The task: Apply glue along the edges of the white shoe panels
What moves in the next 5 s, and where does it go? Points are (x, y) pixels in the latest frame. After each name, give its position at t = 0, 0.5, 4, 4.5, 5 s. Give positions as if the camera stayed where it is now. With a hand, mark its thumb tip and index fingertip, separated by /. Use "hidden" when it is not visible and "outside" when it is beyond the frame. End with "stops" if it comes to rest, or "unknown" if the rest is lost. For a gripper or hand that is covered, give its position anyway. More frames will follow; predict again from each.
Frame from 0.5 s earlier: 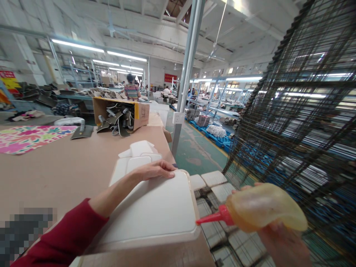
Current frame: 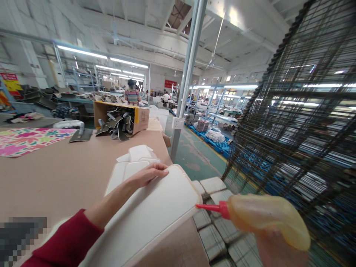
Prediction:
glue squeeze bottle with red nozzle: (261, 216) hidden (225, 264) hidden hidden
white rounded rectangular panel: (146, 219) (154, 216) (157, 266) (160, 244) (166, 243)
left hand: (172, 174)/(170, 178) (172, 173)/(167, 173) (153, 195)/(156, 195) (148, 189)/(151, 187) (148, 205)/(152, 203)

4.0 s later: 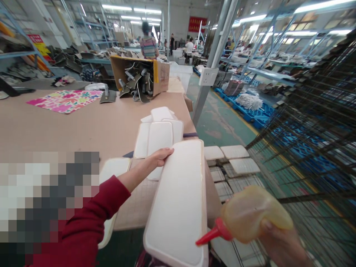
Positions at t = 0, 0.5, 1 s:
white rounded rectangular panel: (179, 199) (181, 186) (186, 187)
left hand: (175, 151)/(178, 152) (170, 145)/(172, 145) (170, 158)/(174, 157)

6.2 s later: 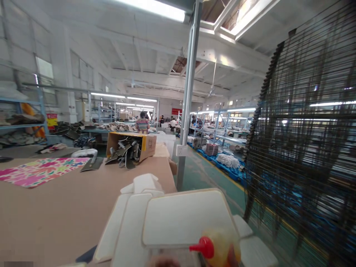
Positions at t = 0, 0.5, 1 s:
white rounded rectangular panel: (188, 217) (184, 235) (164, 235)
left hand: (179, 254)/(175, 243) (176, 223)/(177, 217) (159, 220)/(169, 207)

